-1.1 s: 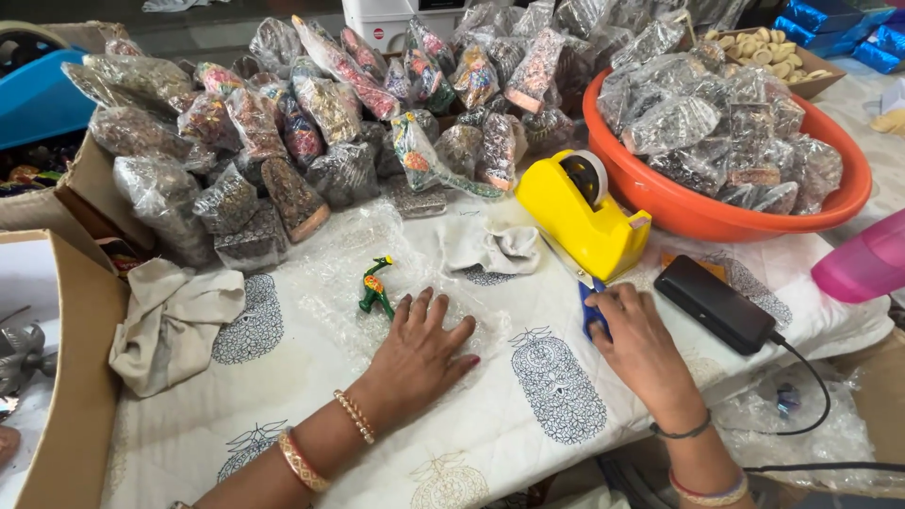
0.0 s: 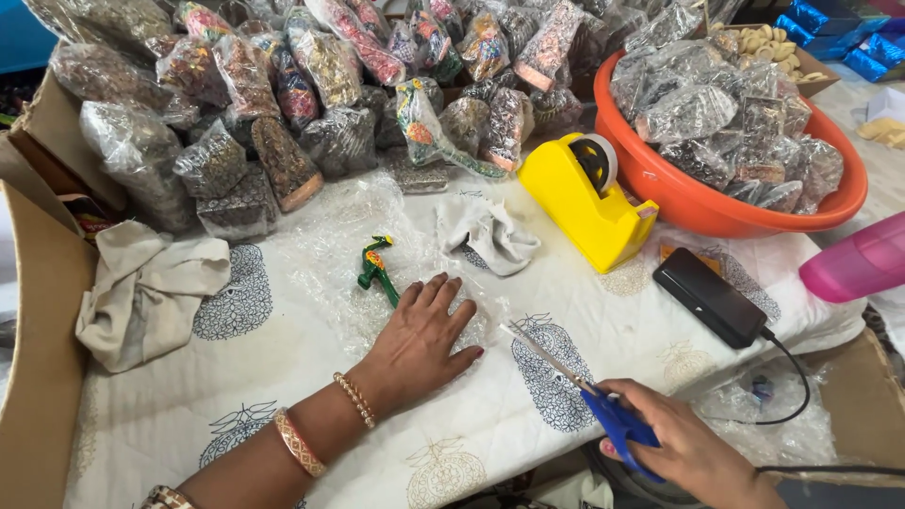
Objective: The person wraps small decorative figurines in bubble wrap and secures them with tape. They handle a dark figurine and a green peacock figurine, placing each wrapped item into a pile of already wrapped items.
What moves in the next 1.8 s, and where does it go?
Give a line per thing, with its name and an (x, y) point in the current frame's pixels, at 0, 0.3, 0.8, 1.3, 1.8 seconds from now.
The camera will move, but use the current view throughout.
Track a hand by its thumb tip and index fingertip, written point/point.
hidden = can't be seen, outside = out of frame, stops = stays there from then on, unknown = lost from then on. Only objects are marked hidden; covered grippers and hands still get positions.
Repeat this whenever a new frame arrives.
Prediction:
blue-handled scissors: (591, 394) (569, 382) (563, 375) (570, 372) (578, 380)
right hand: (609, 439)/(596, 388) (599, 420)/(573, 386) (588, 407)/(570, 381) (594, 401)/(573, 385) (604, 407)/(585, 391)

